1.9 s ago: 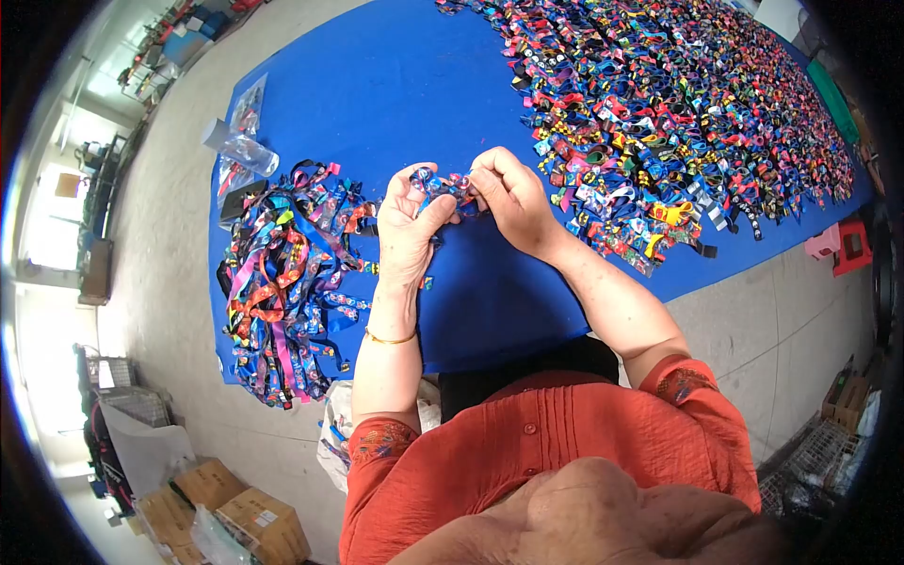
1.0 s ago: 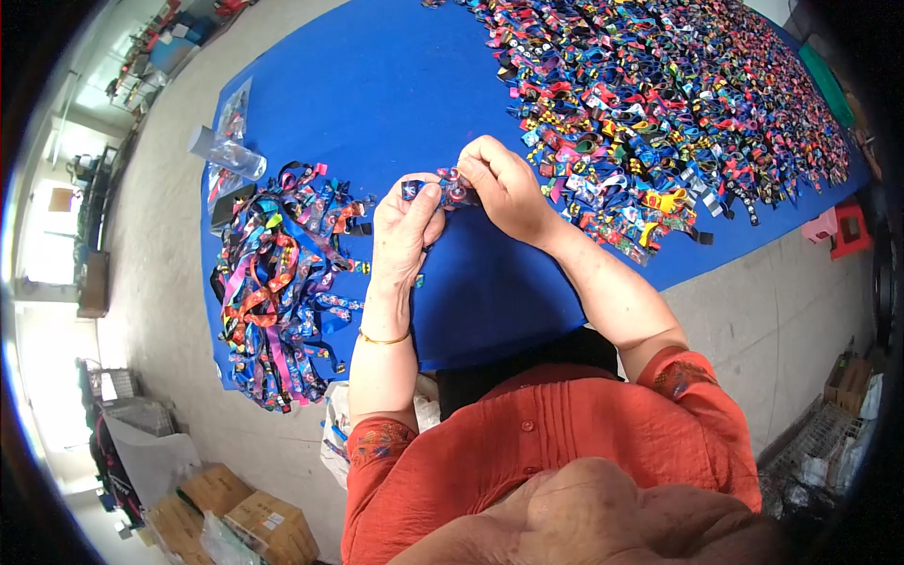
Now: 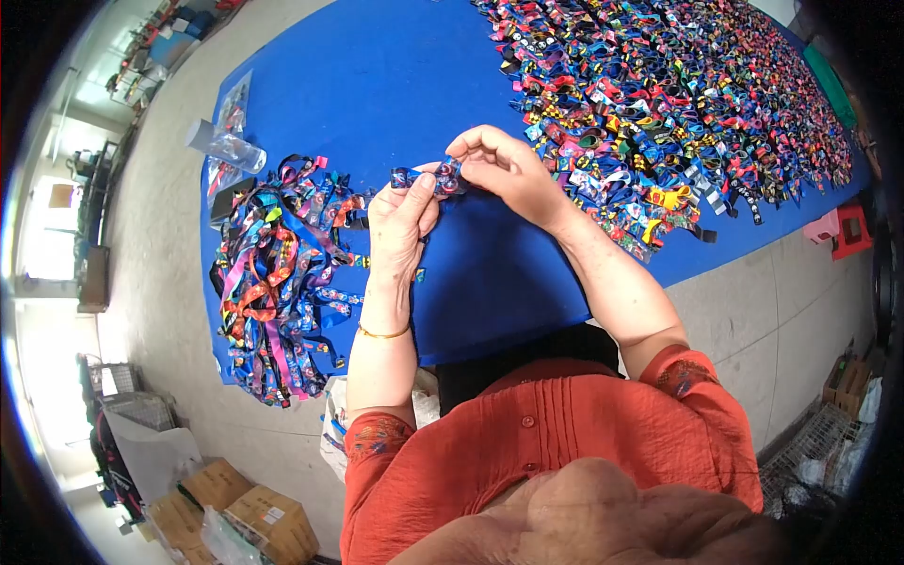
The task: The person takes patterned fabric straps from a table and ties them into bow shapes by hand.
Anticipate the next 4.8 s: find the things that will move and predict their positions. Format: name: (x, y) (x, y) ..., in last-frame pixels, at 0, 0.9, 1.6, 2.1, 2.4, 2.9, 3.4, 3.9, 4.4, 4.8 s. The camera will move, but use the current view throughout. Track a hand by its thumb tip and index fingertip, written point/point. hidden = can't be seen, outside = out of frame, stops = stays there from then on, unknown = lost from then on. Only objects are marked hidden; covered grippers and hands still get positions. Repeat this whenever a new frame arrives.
blue patterned strap bow: (438, 179) (424, 174) (421, 174) (427, 171) (434, 174) (434, 179) (438, 176) (442, 177) stops
left hand: (431, 177)/(443, 169) (405, 168)/(422, 162) (399, 165)/(422, 161) (406, 168)/(425, 159) (418, 172)/(432, 160) (414, 170)/(430, 163) (425, 172)/(438, 171) (434, 173)/(446, 181) stops
right hand: (464, 165)/(452, 157) (449, 184)/(454, 181) (461, 206)/(457, 206) (470, 162)/(442, 175) (447, 180)/(440, 190) (449, 195)/(462, 194) (455, 179)/(453, 168) (461, 179)/(438, 162) stops

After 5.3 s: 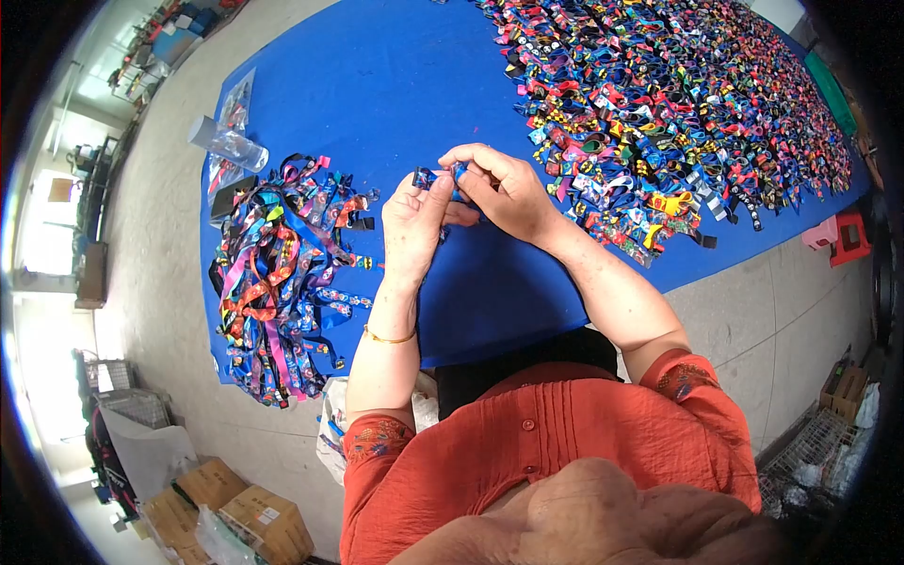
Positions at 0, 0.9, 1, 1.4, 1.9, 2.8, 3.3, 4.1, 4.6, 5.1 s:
blue patterned strap bow: (452, 177) (454, 179) (454, 179) (455, 183) (456, 170) (426, 174) (426, 174) (441, 172) (456, 166) (481, 151)
left hand: (445, 178)/(456, 183) (431, 175)/(438, 181) (428, 176)/(437, 182) (418, 183)/(427, 182) (448, 177)/(454, 174) (419, 173)/(422, 180) (421, 173)/(422, 174) (426, 174)/(438, 177) (446, 180)/(446, 180) (438, 180)/(439, 171)
right hand: (466, 176)/(450, 165) (479, 155)/(463, 157) (477, 153)/(461, 158) (483, 147)/(465, 159) (471, 157)/(460, 163) (408, 507)/(469, 500) (465, 482)/(508, 486) (460, 168)/(477, 156) (465, 162)/(475, 158) (502, 134)/(515, 127)

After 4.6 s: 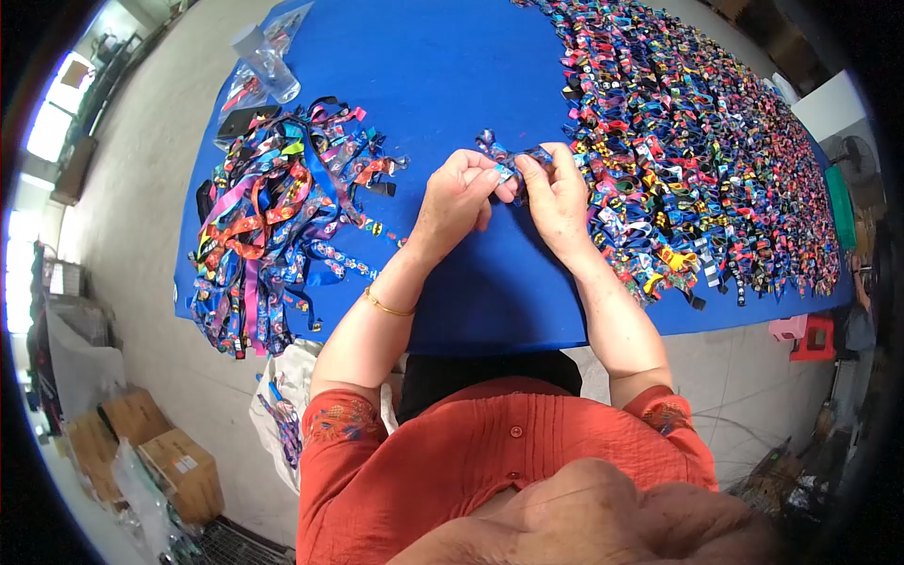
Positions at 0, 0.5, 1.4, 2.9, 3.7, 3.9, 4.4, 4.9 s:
blue patterned strap bow: (508, 161) (536, 155) (502, 175) (507, 174) (507, 176) (507, 177) (499, 173) (494, 179)
left hand: (496, 171)/(492, 171) (491, 168)/(491, 161) (501, 178)/(492, 185) (499, 200)/(513, 182) (495, 206)/(510, 185) (495, 206)/(511, 187) (488, 206)/(498, 196) (472, 174)/(476, 160)
right hand: (520, 160)/(528, 160) (565, 147)/(577, 145) (517, 174)/(528, 177) (524, 175)/(538, 179) (534, 175)/(552, 166) (539, 169)/(547, 162) (522, 192)/(516, 182) (524, 178)/(524, 175)

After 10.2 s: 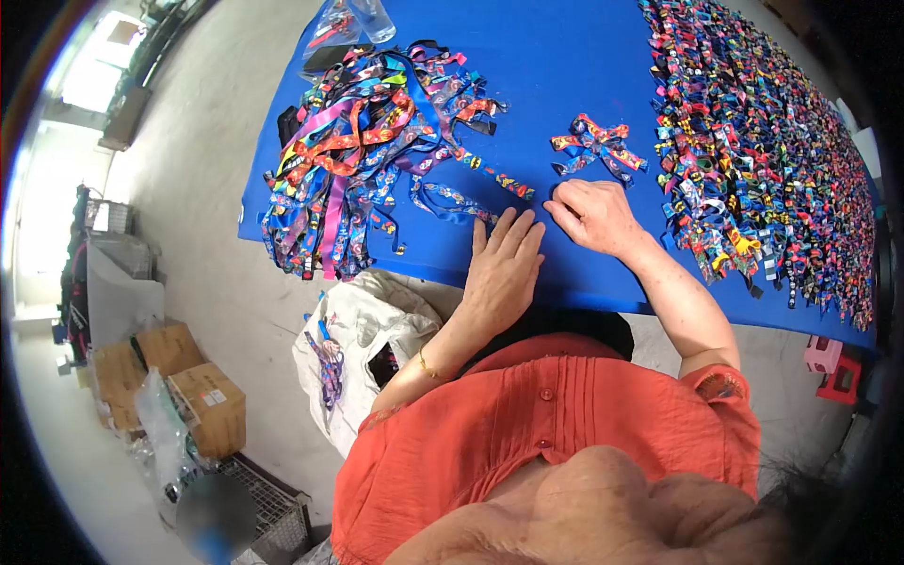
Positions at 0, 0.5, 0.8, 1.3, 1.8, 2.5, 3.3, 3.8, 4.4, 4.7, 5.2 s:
blue strap with white lettering: (449, 195) (449, 195) (449, 195) (449, 195) (449, 195) (449, 195) (450, 194) (537, 241) (539, 142) (584, 143) (626, 133)
orange patterned strap: (353, 140) (353, 140) (353, 140) (353, 140) (359, 122) (418, 145) (416, 163) stops
left hand: (535, 258)/(538, 226) (471, 222)/(473, 198) (471, 223)/(473, 206) (458, 209)/(458, 194) (386, 146)/(385, 122) (410, 167)/(408, 147) (462, 226)/(468, 211) (524, 238)/(528, 235) (514, 109)/(533, 108) (546, 82)/(572, 96) (561, 113)/(565, 110)
right hand: (553, 207)/(568, 206) (555, 209)/(570, 209) (554, 209)/(571, 209) (553, 208)/(569, 207) (555, 208)/(570, 207) (556, 209)/(571, 208) (557, 211)/(572, 210) (546, 256)/(525, 236) (592, 147)/(570, 170) (647, 145)/(620, 175) (694, 126)/(662, 156)

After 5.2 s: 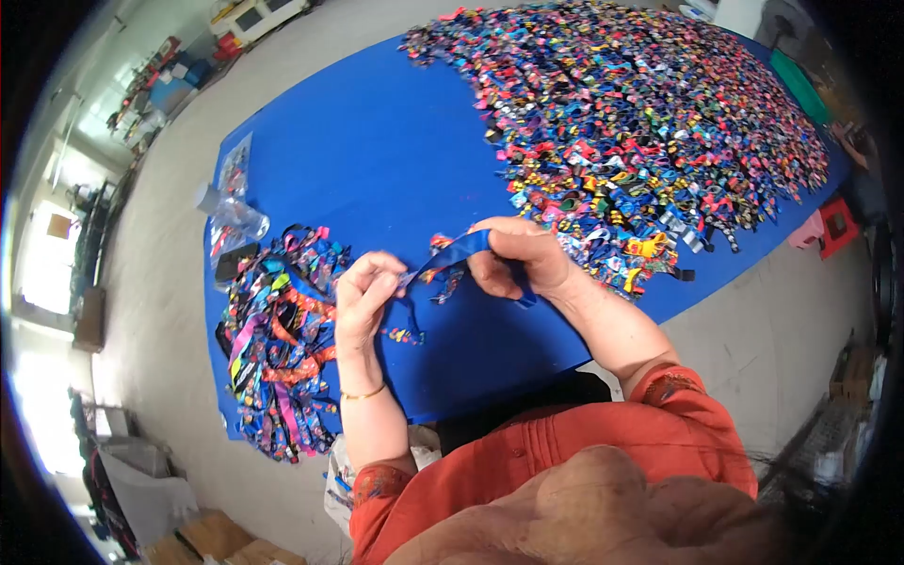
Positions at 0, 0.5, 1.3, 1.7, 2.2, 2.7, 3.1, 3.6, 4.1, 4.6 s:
blue strap with white lettering: (463, 247) (438, 301) (468, 293) (451, 248) (422, 244) (417, 253) (415, 256) (410, 278) (425, 254) (418, 259)
left hand: (392, 277)/(399, 265) (393, 264)/(394, 260) (420, 271)/(425, 260) (418, 269)/(425, 262) (416, 269)/(424, 251) (421, 267)/(426, 255) (414, 264)/(408, 258) (403, 264)/(399, 250) (424, 270)/(419, 257) (431, 271)/(439, 268)
right hand: (492, 231)/(483, 271) (471, 331)/(470, 352) (438, 277)/(440, 286) (451, 255)/(430, 263) (446, 248)/(425, 227) (438, 265)/(420, 245) (433, 273)/(427, 250) (433, 285)/(430, 288) (443, 251)/(417, 245) (435, 269)/(410, 258)

